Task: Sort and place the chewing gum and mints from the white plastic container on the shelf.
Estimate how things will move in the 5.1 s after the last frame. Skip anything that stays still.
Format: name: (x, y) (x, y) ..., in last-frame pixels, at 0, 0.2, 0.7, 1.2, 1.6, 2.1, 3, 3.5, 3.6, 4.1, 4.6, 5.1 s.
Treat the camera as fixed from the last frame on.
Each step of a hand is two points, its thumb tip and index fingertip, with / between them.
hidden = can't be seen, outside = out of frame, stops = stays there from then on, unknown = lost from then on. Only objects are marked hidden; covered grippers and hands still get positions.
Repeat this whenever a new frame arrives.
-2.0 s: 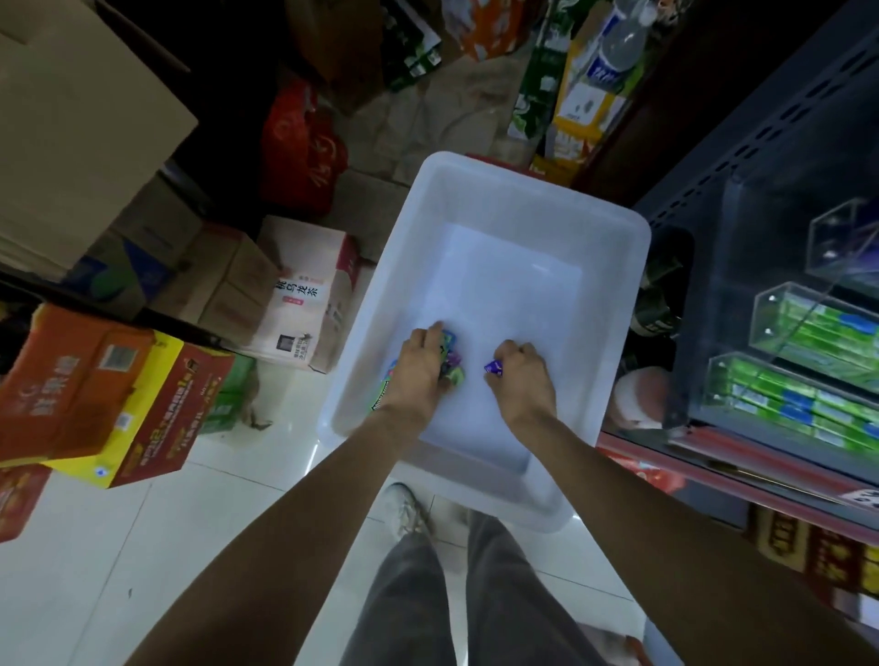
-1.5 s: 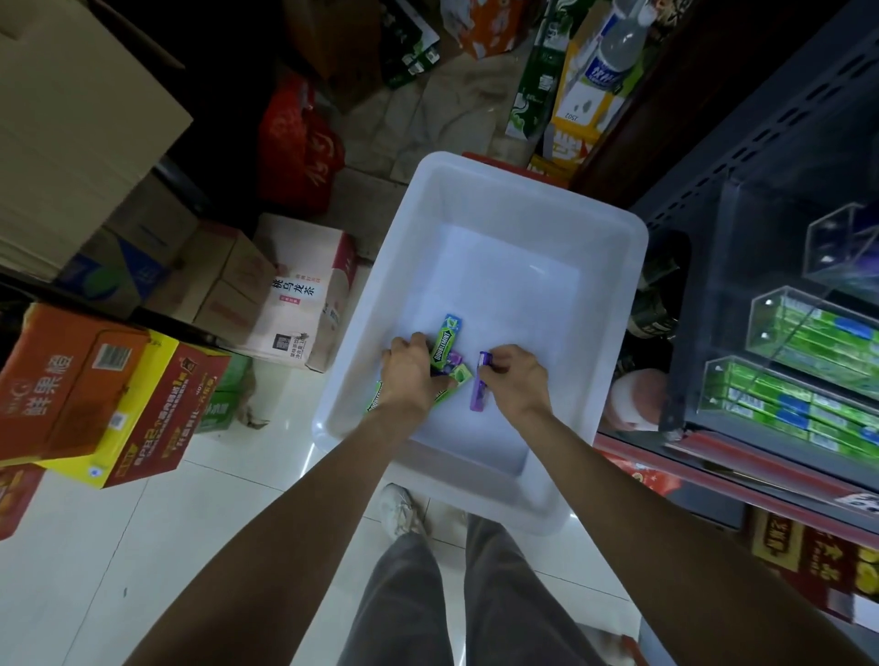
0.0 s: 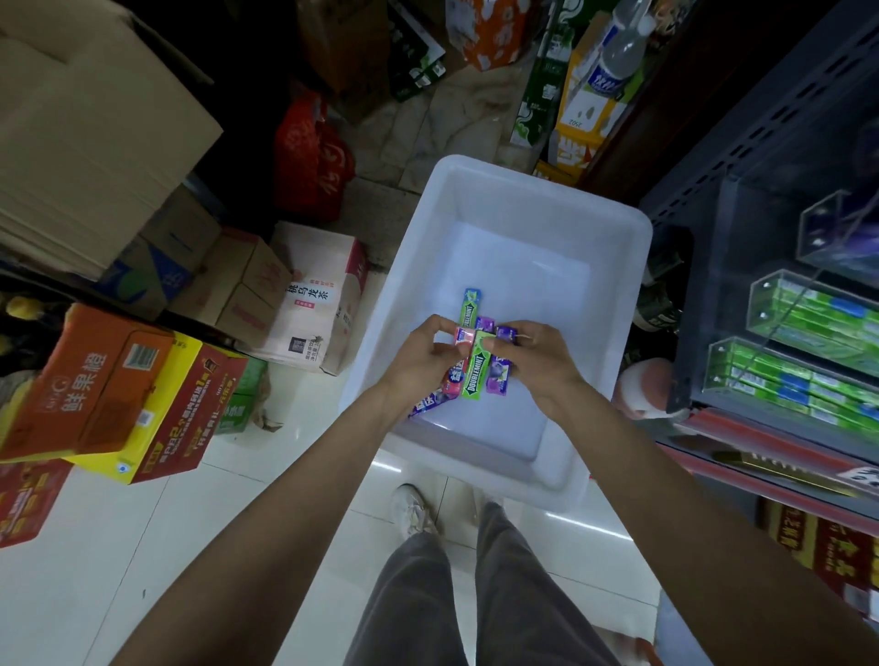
purple gum pack: (503, 360) (528, 331) outside outside outside outside outside outside stops
purple gum pack: (485, 327) (506, 288) outside outside outside outside outside outside outside outside outside outside
green Doublemint gum pack: (478, 367) (500, 336) outside outside outside outside outside outside outside outside outside outside
pink gum pack: (459, 363) (477, 332) (851, 306) outside outside outside outside outside outside outside outside outside
left hand: (465, 347)/(461, 340) (501, 330)/(501, 316) outside outside outside outside outside outside outside outside outside outside
right hand: (483, 346)/(488, 340) (504, 313)/(511, 306) outside outside outside outside outside outside outside outside outside outside

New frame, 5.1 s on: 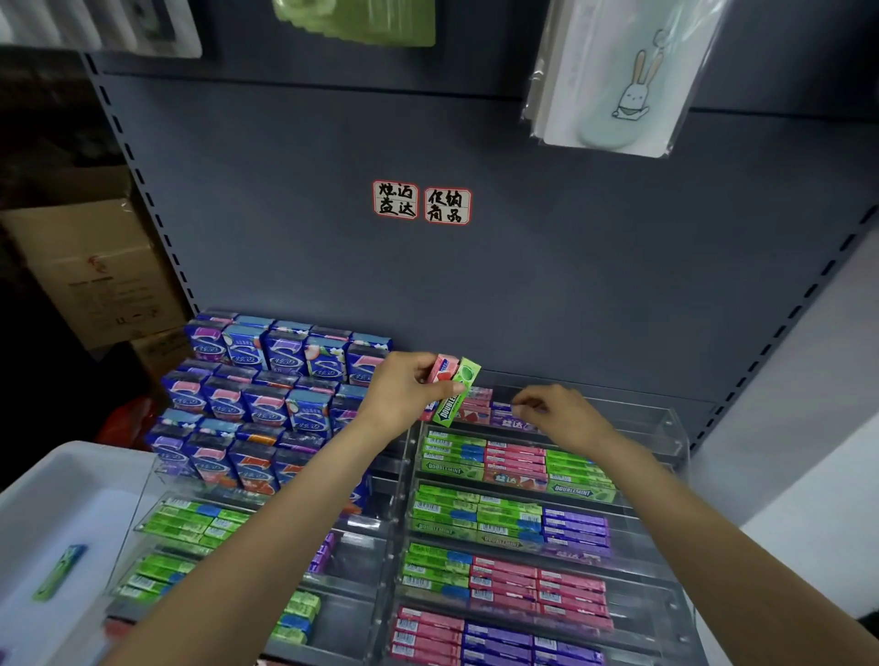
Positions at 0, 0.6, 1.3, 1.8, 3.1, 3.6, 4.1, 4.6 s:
green Doublemint gum pack: (457, 391) (503, 387) (533, 372) (534, 386) (522, 403) stops
pink gum pack: (439, 380) (452, 367) (452, 377) (461, 376) (521, 371) (565, 376) (556, 385) (541, 395)
left hand: (462, 386)/(458, 370) (472, 371)/(457, 370) (461, 357)/(463, 337) (457, 355)/(457, 343) (513, 356)/(514, 348) (496, 415)/(499, 386) (486, 422)/(499, 390) (490, 419)/(498, 389)
right hand: (514, 406)/(509, 402) (520, 373)/(519, 366) (554, 369)/(545, 357) (554, 384)/(548, 375) (533, 381)/(525, 364) (559, 391)/(572, 347) (563, 390)/(574, 379) (568, 400)/(574, 391)

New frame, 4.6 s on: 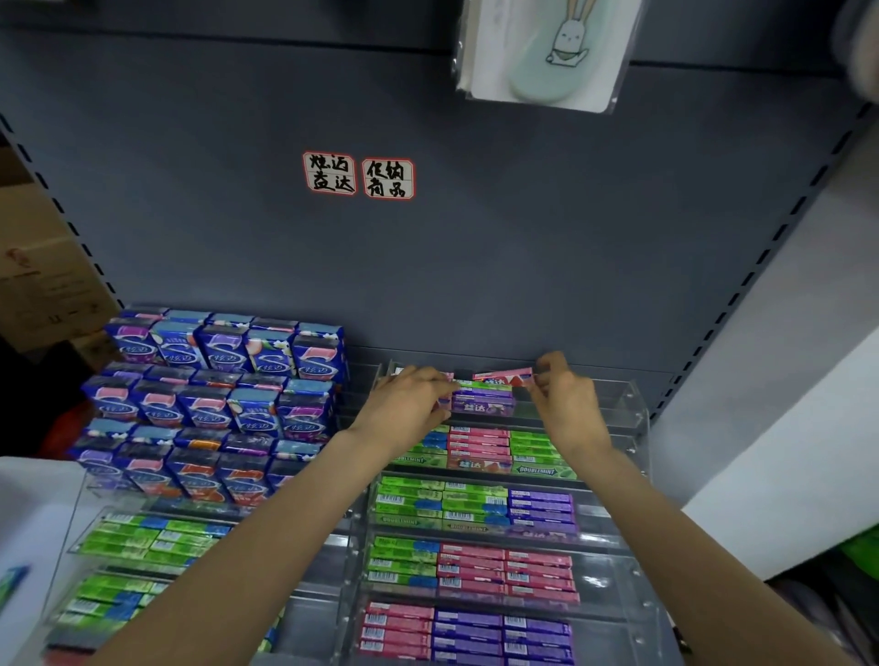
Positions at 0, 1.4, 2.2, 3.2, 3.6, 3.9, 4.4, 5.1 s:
green and blue gum pack: (11, 584) (11, 584) (11, 584) (19, 616) outside outside (39, 443) (451, 427)
green and blue gum pack: hidden outside hidden outside outside outside outside (286, 382)
purple gum pack: hidden outside outside outside outside outside outside (375, 400)
left hand: (451, 404)/(459, 372) outside outside outside outside outside outside (367, 393)/(360, 388)
right hand: (530, 379)/(536, 370) outside outside outside outside outside outside (419, 394)/(424, 387)

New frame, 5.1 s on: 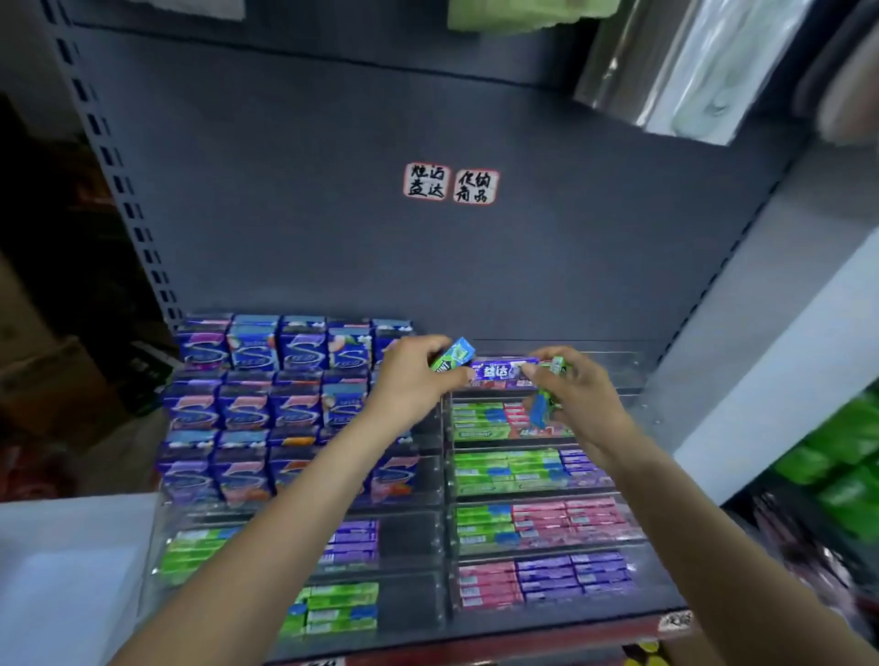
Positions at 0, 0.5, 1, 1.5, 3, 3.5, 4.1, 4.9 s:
green and blue gum pack: (547, 391) (632, 349) (609, 360) (604, 358) (593, 364) (607, 368) (570, 369) (571, 372)
green and blue gum pack: (452, 357) (555, 332) (575, 348) (580, 347) (570, 352) (577, 357) (569, 364) (567, 343)
purple gum pack: (503, 371) (583, 348) (578, 374) (577, 379) (561, 375) (559, 384) stops
left hand: (471, 371)/(463, 368) (556, 341)/(548, 345) (552, 346)/(547, 337) (557, 341)/(551, 329) (558, 345)/(550, 349) (566, 352)/(561, 356) (560, 354)/(556, 358) (552, 329)/(556, 313)
right hand: (523, 366)/(527, 359) (602, 347)/(601, 342) (595, 368)/(588, 365) (590, 365)/(582, 362) (588, 379)/(578, 359) (609, 360)/(587, 341) (587, 361)/(570, 358) (588, 377)/(572, 361)

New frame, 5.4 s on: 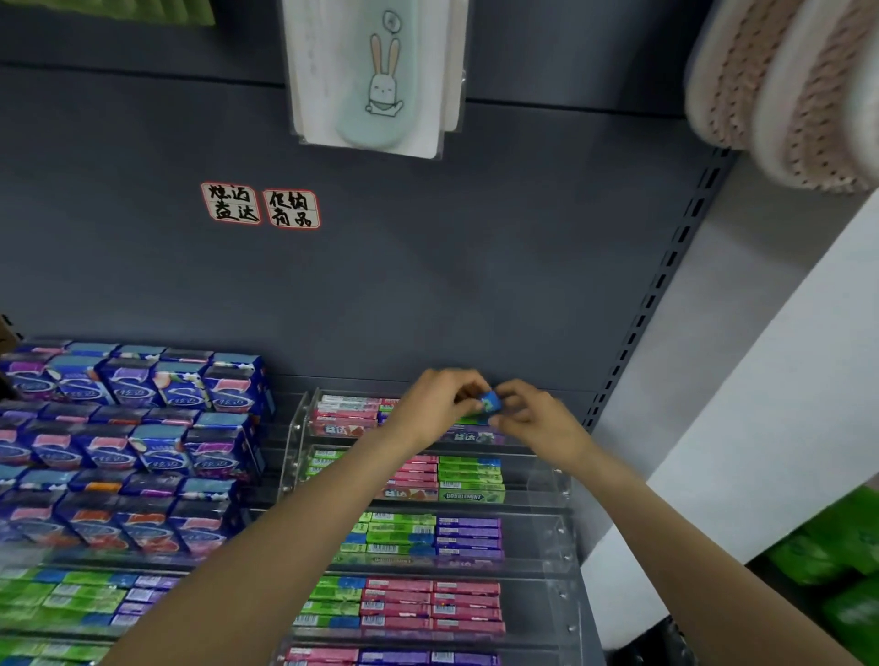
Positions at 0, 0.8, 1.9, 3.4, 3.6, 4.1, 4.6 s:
green and blue gum pack: (482, 404) (470, 417) (453, 413) stops
left hand: (483, 404)/(489, 392) (450, 422)/(462, 394) (399, 417)/(405, 394) (381, 436)/(397, 404) (384, 434)/(400, 400) (371, 426)/(388, 409) (380, 421)/(390, 401)
right hand: (489, 419)/(489, 397) (483, 432)/(486, 401) (454, 427)/(452, 395) (452, 440)/(449, 398) (452, 441)/(448, 396) (472, 430)/(457, 396) (463, 430)/(458, 393)

